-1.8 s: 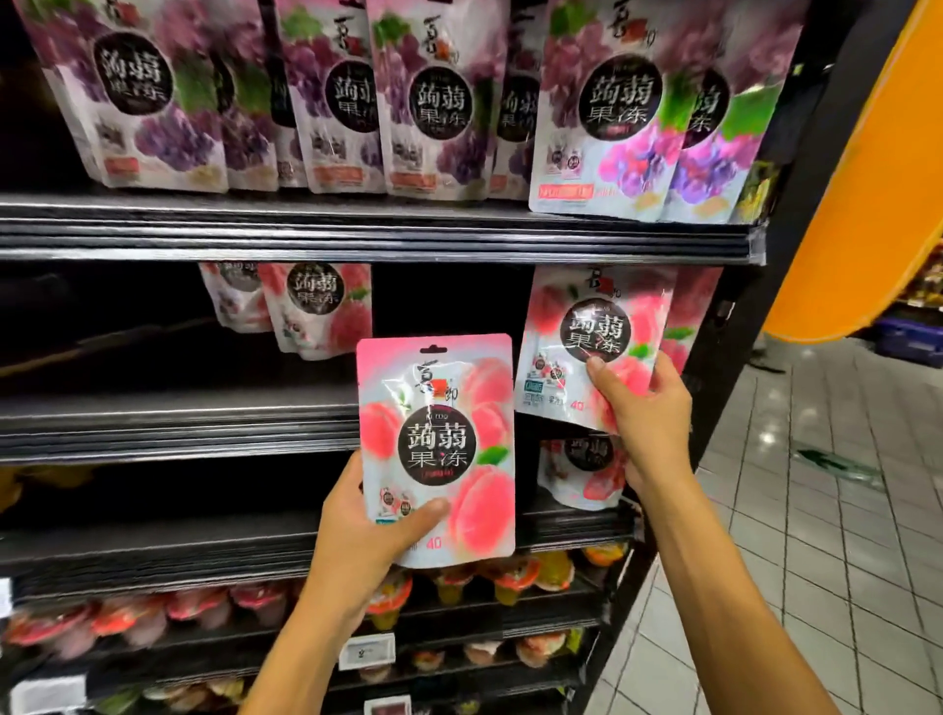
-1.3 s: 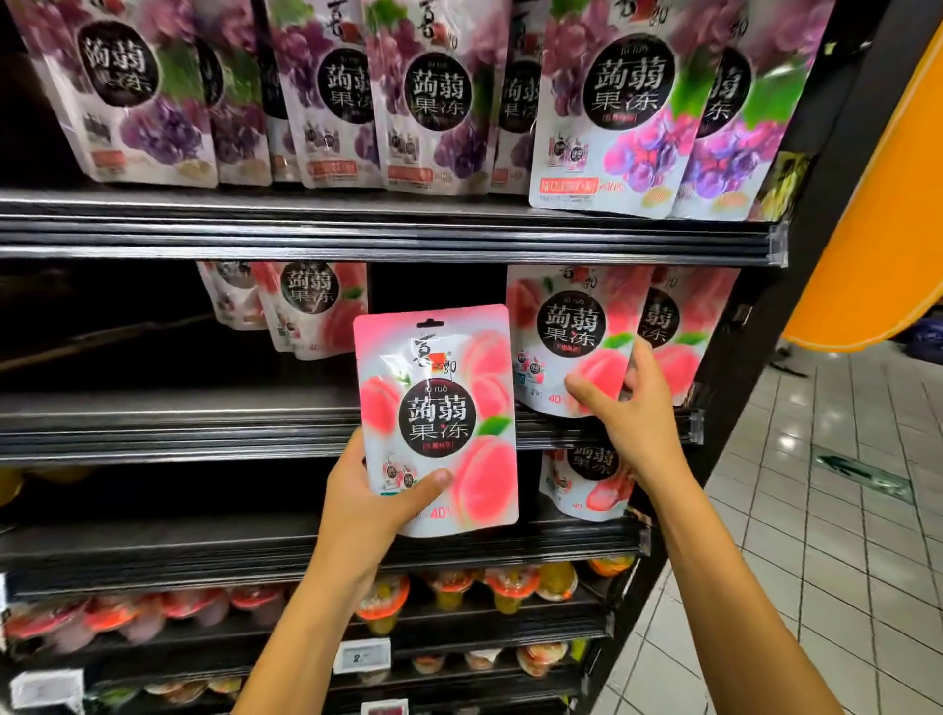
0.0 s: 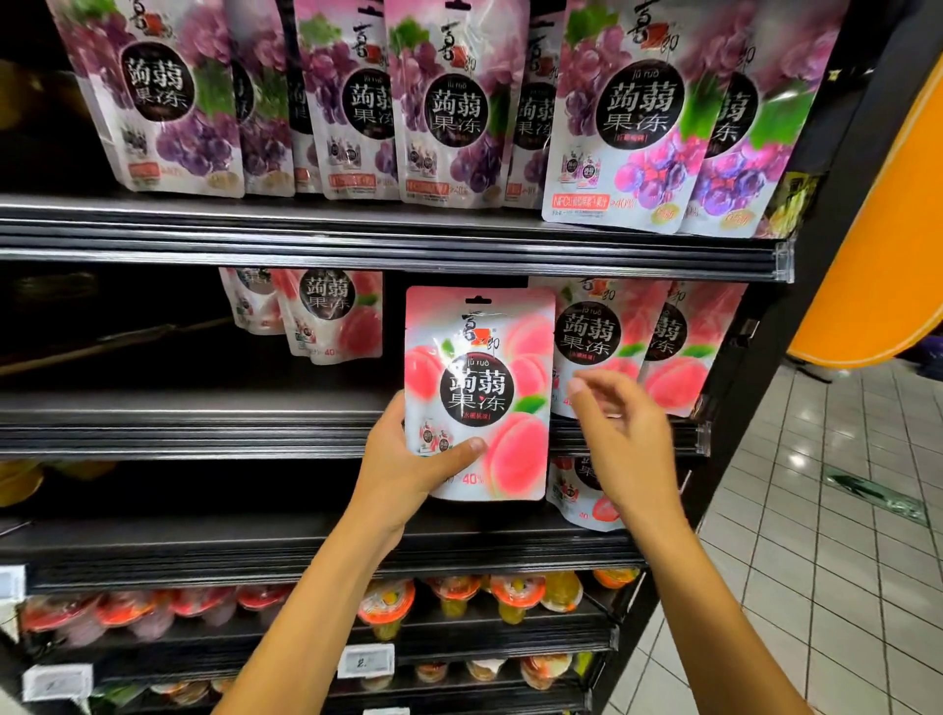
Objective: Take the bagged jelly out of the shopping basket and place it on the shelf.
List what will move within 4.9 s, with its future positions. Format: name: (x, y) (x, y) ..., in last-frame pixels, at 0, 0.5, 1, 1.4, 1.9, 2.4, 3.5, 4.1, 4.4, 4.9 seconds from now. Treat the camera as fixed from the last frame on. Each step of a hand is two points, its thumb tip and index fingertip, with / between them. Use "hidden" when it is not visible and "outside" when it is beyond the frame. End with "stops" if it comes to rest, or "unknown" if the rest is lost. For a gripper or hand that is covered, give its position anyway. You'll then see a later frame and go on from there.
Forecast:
pink peach jelly pouch: (477, 394) (498, 349) (499, 343) (511, 344) (532, 338) stops
left hand: (485, 447)/(456, 389) (484, 409)/(444, 350) (510, 431)/(487, 375) (525, 434)/(513, 388) (514, 429)/(510, 394) (343, 588)/(354, 569) outside outside outside outside
right hand: (567, 386)/(568, 375) (523, 366)/(529, 348) (540, 384)/(547, 373) (559, 391)/(577, 376) (577, 390)/(590, 383) (416, 568)/(409, 572) outside outside outside outside

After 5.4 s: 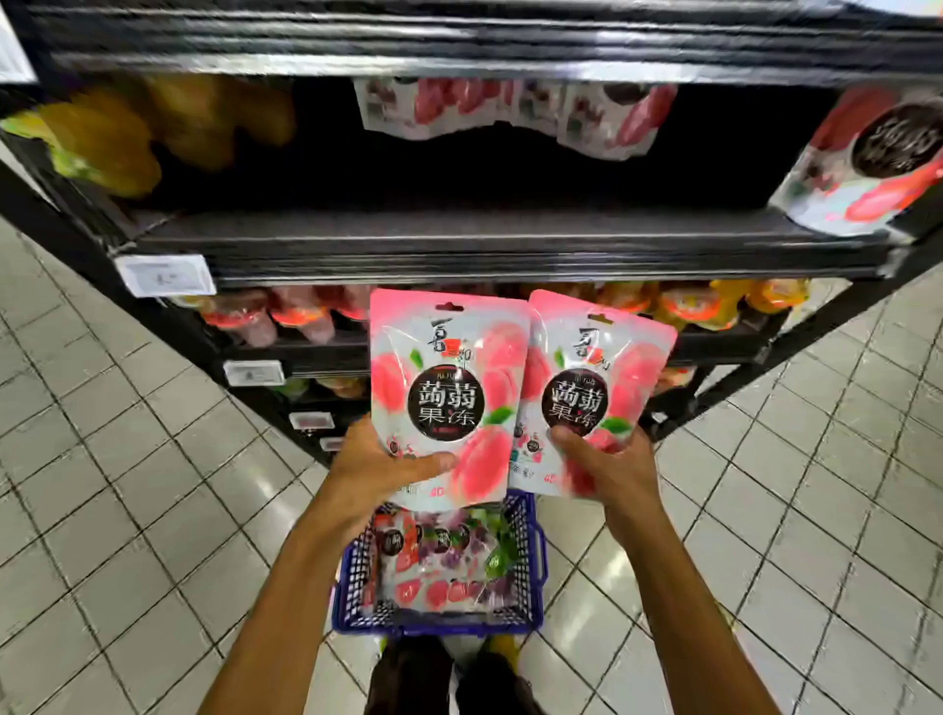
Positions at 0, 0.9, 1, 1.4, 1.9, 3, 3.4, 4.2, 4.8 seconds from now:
pink peach jelly pouch: (581, 398) outside outside outside outside outside outside stops
pink peach jelly pouch: (446, 401) (529, 107) (555, 79) (603, 21) outside outside outside outside outside
left hand: (454, 464)/(440, 410) (546, 200)/(524, 126) (576, 169)/(553, 104) (632, 106)/(602, 44) (646, 89)/(607, 16) (692, 90)/(644, 32) (705, 83)/(656, 26) outside (719, 53)/outside
right hand: (544, 439)/(570, 422) (820, 128)/(848, 115) (857, 61)/(877, 58) outside outside outside outside outside outside

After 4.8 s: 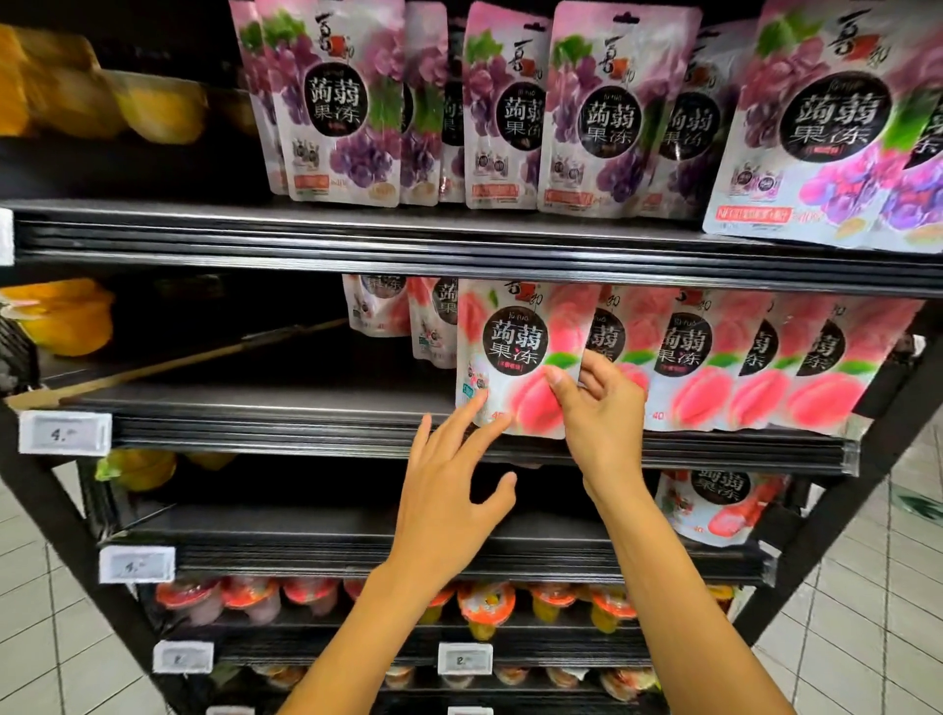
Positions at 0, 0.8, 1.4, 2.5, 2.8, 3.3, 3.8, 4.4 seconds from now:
left hand: (517, 472)/(514, 411) (506, 465)/(499, 400) (507, 460)/(499, 399) outside outside outside outside outside
right hand: (546, 367)/(555, 353) (542, 404)/(553, 386) (566, 410)/(569, 400) outside outside outside outside outside

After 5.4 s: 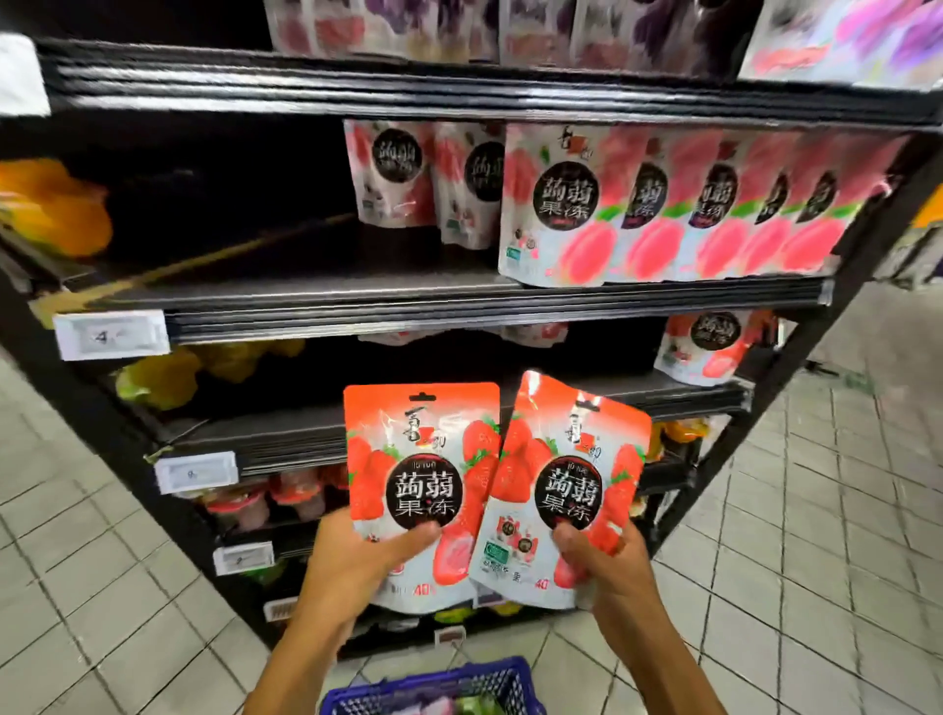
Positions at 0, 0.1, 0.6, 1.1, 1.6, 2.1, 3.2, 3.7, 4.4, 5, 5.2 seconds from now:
red strawberry jelly pouch: (564, 492) (577, 491) (676, 476) (713, 409) (689, 365) (678, 353) (665, 353) (674, 350) stops
red strawberry jelly pouch: (423, 495) (435, 489) (516, 468) (602, 450) (601, 435) (599, 433) (609, 423) (609, 400) (601, 363) (586, 359) (594, 360)
left hand: (441, 537)/(422, 504) (450, 529)/(432, 504) (532, 502)/(516, 490) (637, 471)/(617, 451) (640, 446)/(619, 434) (640, 442)/(617, 425) (652, 431)/(632, 417) (652, 406)/(630, 398) (627, 411)/(602, 375) (627, 412)/(593, 370) (632, 415)/(601, 371)
right hand: (553, 542)/(560, 516) (558, 535)/(576, 510) (665, 501)/(689, 472) (717, 430)/(721, 412) (693, 374)/(698, 366) (679, 374)/(691, 350) (694, 379)/(695, 373) (651, 423)/(651, 396) (637, 379)/(645, 370) (642, 384)/(644, 368) (649, 384)/(654, 373)

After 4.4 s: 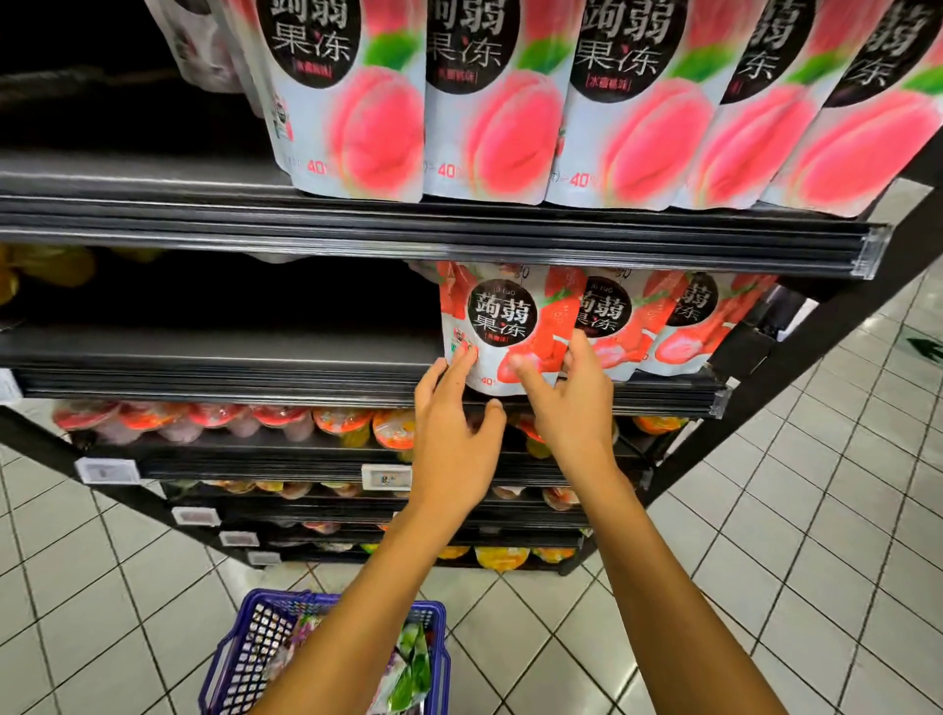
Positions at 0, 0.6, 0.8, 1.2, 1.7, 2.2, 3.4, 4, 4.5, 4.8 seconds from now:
red strawberry jelly pouch: (504, 321) (496, 312) (510, 314) (524, 313) (530, 324) stops
purple grape jelly pouch: hidden hidden hidden hidden hidden (313, 667) (365, 655) (374, 666) (325, 587) (214, 488)
purple grape jelly pouch: hidden hidden hidden hidden hidden hidden (313, 654) (316, 671) (218, 571) (64, 454)
left hand: (491, 398)/(470, 342) (501, 397)/(467, 332) (510, 402)/(481, 334) (522, 398)/(493, 330) (499, 395)/(487, 343) (317, 550)/(334, 550) (303, 672)/(283, 660) (315, 686)/(303, 673) (215, 595)/(220, 568) (68, 500)/(54, 459)
right hand: (517, 355)/(535, 342) (541, 359)/(550, 338) (555, 361)/(567, 346) (568, 361)/(582, 347) (574, 374)/(584, 364) (421, 519)/(417, 521) (372, 660)/(394, 647) (374, 678)/(383, 682) (330, 621)/(345, 609) (269, 530)/(291, 496)

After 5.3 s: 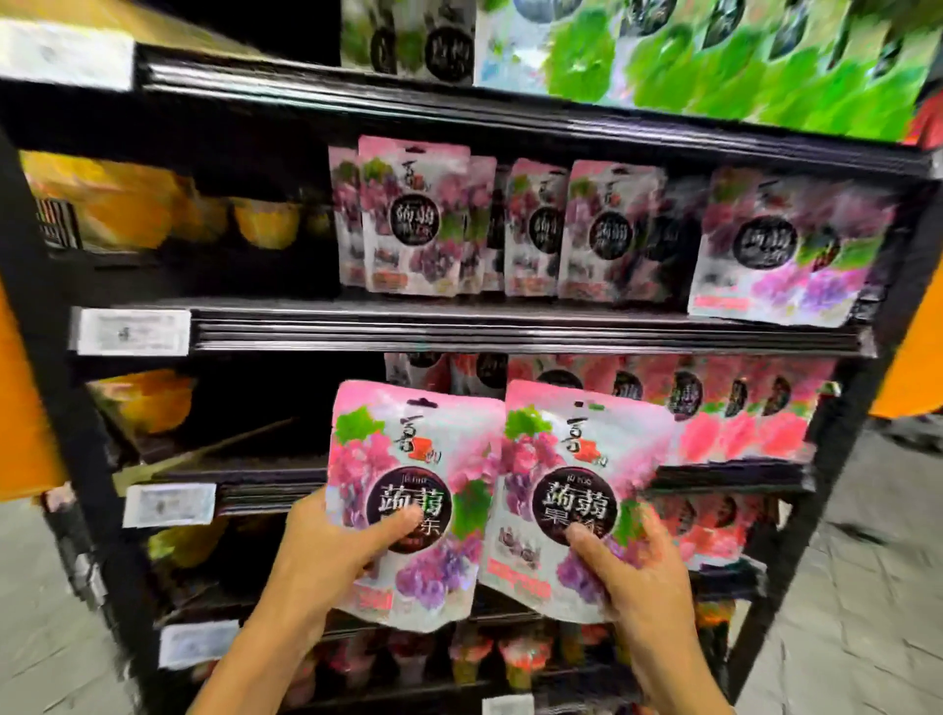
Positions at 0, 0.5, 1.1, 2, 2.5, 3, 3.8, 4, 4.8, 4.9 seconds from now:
purple grape jelly pouch: (575, 501) (626, 411) (752, 290) (708, 241) (693, 242) (727, 229) stops
purple grape jelly pouch: (411, 506) (419, 418) (616, 323) (638, 328) (654, 339) (664, 318) (675, 234) stops
left hand: (417, 522)/(399, 497) (427, 431)/(415, 405) (627, 324)/(603, 309) (665, 330)/(623, 315) (672, 345)/(639, 329) (684, 318)/(651, 312) (682, 311)/(672, 259) (669, 322)/(663, 271) (664, 333)/(662, 298) (644, 349)/(643, 322)
right hand: (557, 544)/(587, 509) (620, 435)/(643, 413) (751, 292)/(774, 280) (705, 277)/(723, 273) (712, 287)/(731, 263) (767, 260)/(769, 255) (676, 244)/(686, 243) (677, 257)/(685, 258) (704, 289)/(706, 278) (706, 294)/(708, 285)

